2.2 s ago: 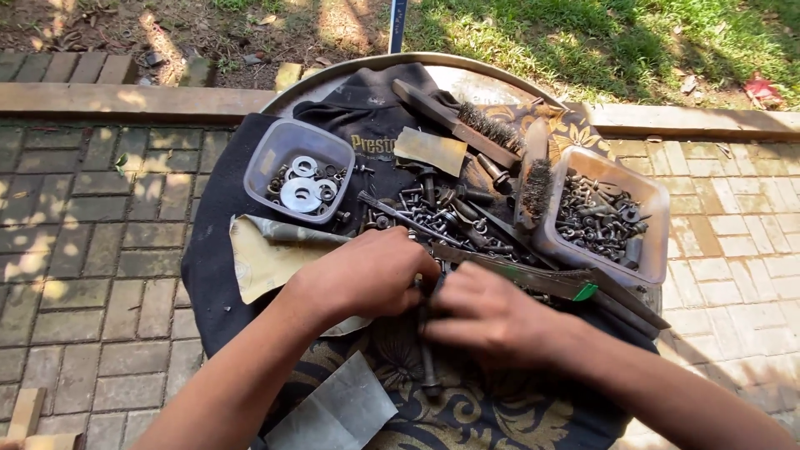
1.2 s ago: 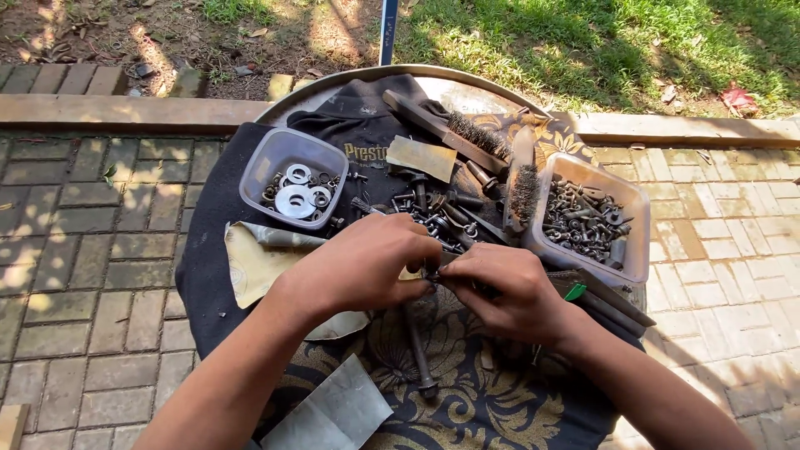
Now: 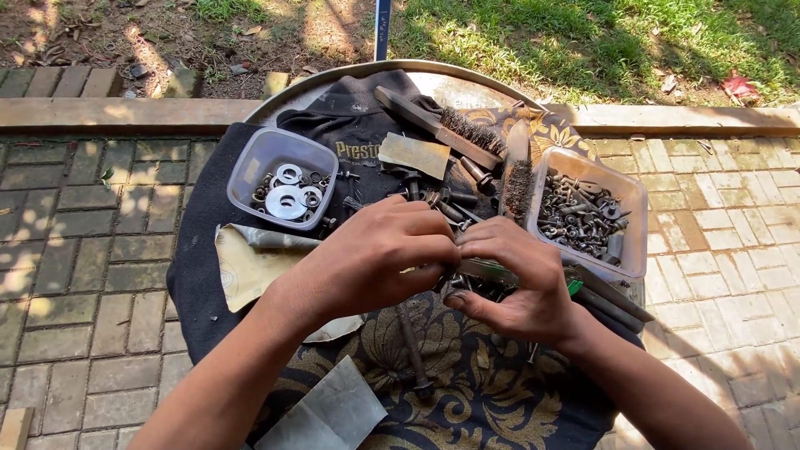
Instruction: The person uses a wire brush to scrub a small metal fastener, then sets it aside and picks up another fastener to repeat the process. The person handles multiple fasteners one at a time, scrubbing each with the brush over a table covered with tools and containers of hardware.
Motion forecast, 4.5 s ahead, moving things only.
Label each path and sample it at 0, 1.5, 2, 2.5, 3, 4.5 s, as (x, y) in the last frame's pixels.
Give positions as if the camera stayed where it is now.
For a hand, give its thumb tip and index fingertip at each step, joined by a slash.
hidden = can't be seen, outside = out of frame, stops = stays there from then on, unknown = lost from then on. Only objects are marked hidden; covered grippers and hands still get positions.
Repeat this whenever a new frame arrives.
left hand: (448, 255)/(450, 266) (455, 261)/(460, 266) (449, 255)/(466, 249) (449, 259)/(484, 232) (439, 258)/(465, 248) (454, 255)/(461, 264)
right hand: (443, 291)/(454, 259) (449, 274)/(457, 272) (444, 269)/(447, 273) (444, 269)/(451, 266) (450, 265)/(447, 265) (453, 263)/(455, 267)

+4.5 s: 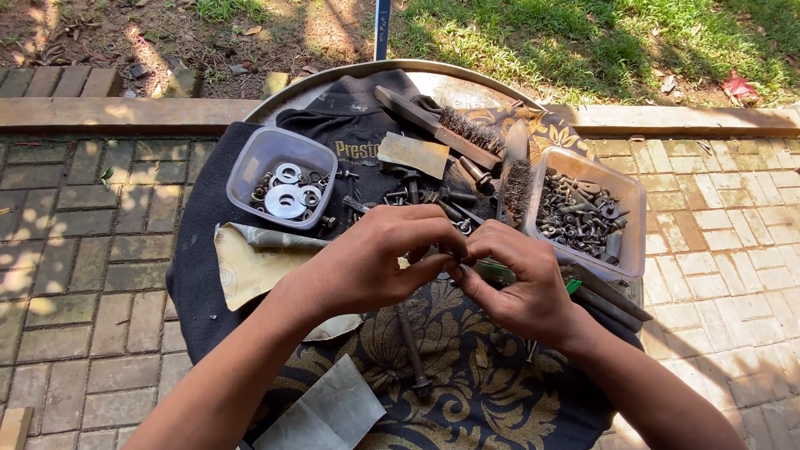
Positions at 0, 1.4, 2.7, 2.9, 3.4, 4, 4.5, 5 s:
small folded sandpaper scrap: (452, 261) (460, 267) (467, 250) (463, 254) (442, 257) (417, 316) (419, 329) (419, 327)
left hand: (452, 254)/(460, 263) (454, 250)/(467, 261) (455, 240)/(470, 246) (455, 245)/(466, 253) (433, 261)/(447, 241) (401, 314)/(407, 292) stops
right hand: (451, 262)/(454, 266) (460, 271)/(462, 272) (468, 254)/(477, 253) (458, 265)/(459, 244) (459, 254)/(446, 256) (414, 339)/(422, 339) (423, 357)/(433, 362) (432, 353)/(440, 359)

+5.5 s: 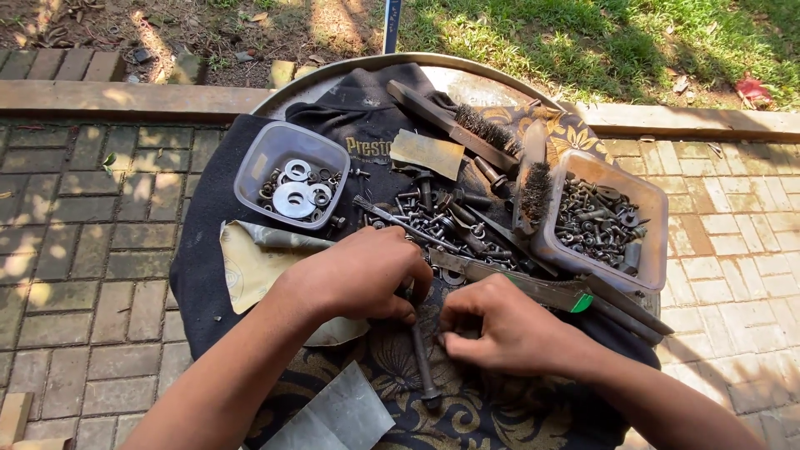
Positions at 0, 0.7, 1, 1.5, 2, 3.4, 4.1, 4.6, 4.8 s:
long dark steel bolt: (420, 354) (422, 331) (426, 304) hidden hidden hidden hidden hidden hidden
small folded sandpaper scrap: (438, 333) (443, 314) (438, 318) hidden hidden hidden hidden hidden hidden
left hand: (408, 319)/(417, 298) (420, 339)/(434, 321) (420, 316)/(427, 307) (466, 331)/(442, 325) (473, 292)/(436, 294) (466, 293)/(433, 295) (473, 300)/(432, 303) stops
right hand: (449, 338)/(457, 344) (438, 313)/(438, 309) (434, 319)/(431, 318) (453, 327)/(455, 329) (428, 308)/(437, 328) (437, 318)/(448, 320) (433, 338)/(432, 332) (431, 343)/(426, 338) (431, 337)/(427, 329)

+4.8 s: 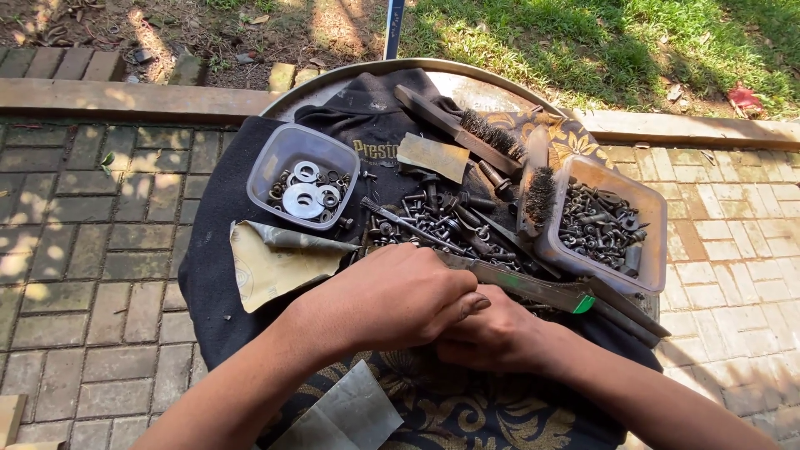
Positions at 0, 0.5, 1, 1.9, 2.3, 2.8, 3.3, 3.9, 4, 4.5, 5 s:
left hand: (480, 303)/(440, 306) (479, 304)/(437, 305) (462, 270)/(443, 278) (466, 286)/(452, 287) (466, 296)/(456, 298) (469, 302)/(435, 302) (461, 302)/(450, 302) (460, 301)/(447, 304) (460, 304)/(449, 306) (466, 304)/(452, 307) (460, 305)/(445, 309)
right hand: (437, 339)/(433, 331) (434, 339)/(432, 332) (432, 317)/(431, 311) (427, 329)/(436, 348) (429, 334)/(436, 352) (417, 319)/(434, 338) (409, 323)/(432, 351) (418, 333)/(433, 357) (414, 322)/(430, 346) (413, 324)/(427, 342) (415, 330)/(434, 352)

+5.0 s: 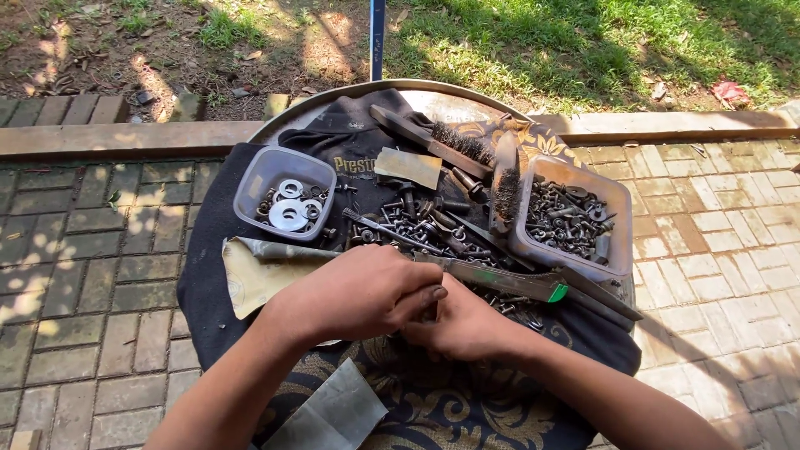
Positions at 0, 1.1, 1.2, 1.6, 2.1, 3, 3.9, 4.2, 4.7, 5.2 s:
right hand: (398, 324)/(416, 343) (400, 323)/(408, 339) (397, 315)/(409, 330) (401, 316)/(411, 333) (397, 327)/(407, 328) (407, 325)/(411, 329) (396, 327)/(417, 348) (401, 325)/(414, 344) (404, 309)/(414, 328) (396, 312)/(407, 330)

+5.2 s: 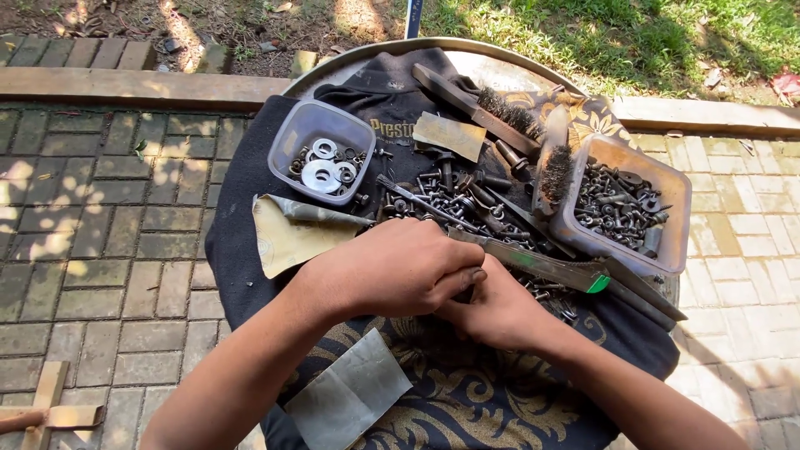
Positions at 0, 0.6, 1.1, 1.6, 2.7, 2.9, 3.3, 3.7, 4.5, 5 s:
right hand: (424, 285)/(434, 304) (429, 287)/(434, 309) (428, 291)/(437, 312) (429, 290)/(436, 308) (422, 296)/(432, 308) (437, 288)/(444, 286) (440, 298)/(439, 294) (440, 301)/(429, 301) (422, 285)/(447, 307) (438, 280)/(461, 300)

